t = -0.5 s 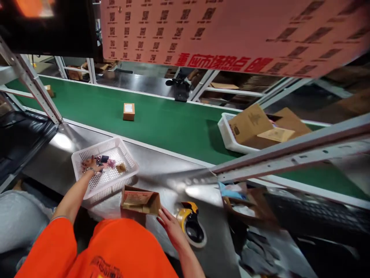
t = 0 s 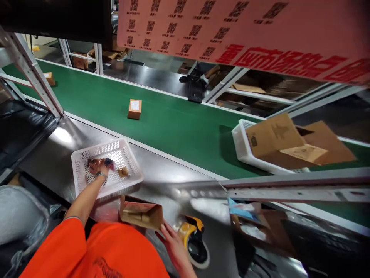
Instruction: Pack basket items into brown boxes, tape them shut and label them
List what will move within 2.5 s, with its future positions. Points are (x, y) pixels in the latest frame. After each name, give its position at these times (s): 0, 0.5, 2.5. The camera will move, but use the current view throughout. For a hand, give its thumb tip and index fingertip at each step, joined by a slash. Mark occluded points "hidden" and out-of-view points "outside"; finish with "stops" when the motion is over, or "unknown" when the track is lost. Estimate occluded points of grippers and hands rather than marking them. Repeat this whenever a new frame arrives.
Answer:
small dark purple packet: (109, 162) (94, 162) (169, 229)
bunch of small pink wrapped items: (110, 168) (93, 175) (134, 206)
left hand: (109, 165)/(105, 163) (93, 164)/(93, 163) (100, 175)/(99, 162)
right hand: (162, 223)/(157, 219) (159, 220)/(154, 212) (164, 229)/(163, 223)

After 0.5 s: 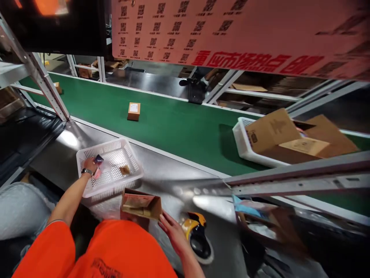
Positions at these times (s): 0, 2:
small dark purple packet: (98, 160) (169, 219)
bunch of small pink wrapped items: (97, 171) (136, 200)
left hand: (98, 162)/(97, 161) (103, 172)/(103, 161)
right hand: (160, 214)/(157, 208) (164, 220)/(164, 216)

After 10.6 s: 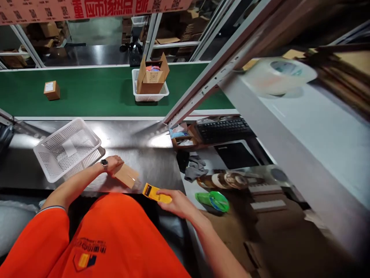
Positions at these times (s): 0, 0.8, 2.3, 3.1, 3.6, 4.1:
small brown cardboard box: (125, 177) (123, 166) (122, 148) (120, 146) stops
yellow and black tape dispenser: (157, 195) (164, 170) stops
white shipping label: (70, 147) (70, 147) (78, 143) (116, 166) (110, 154) (112, 155)
right hand: (159, 201)/(154, 194) (134, 171)/(139, 158) (116, 150)/(120, 141) (119, 158)/(123, 157) (121, 163)/(118, 165) (121, 164)/(119, 167)

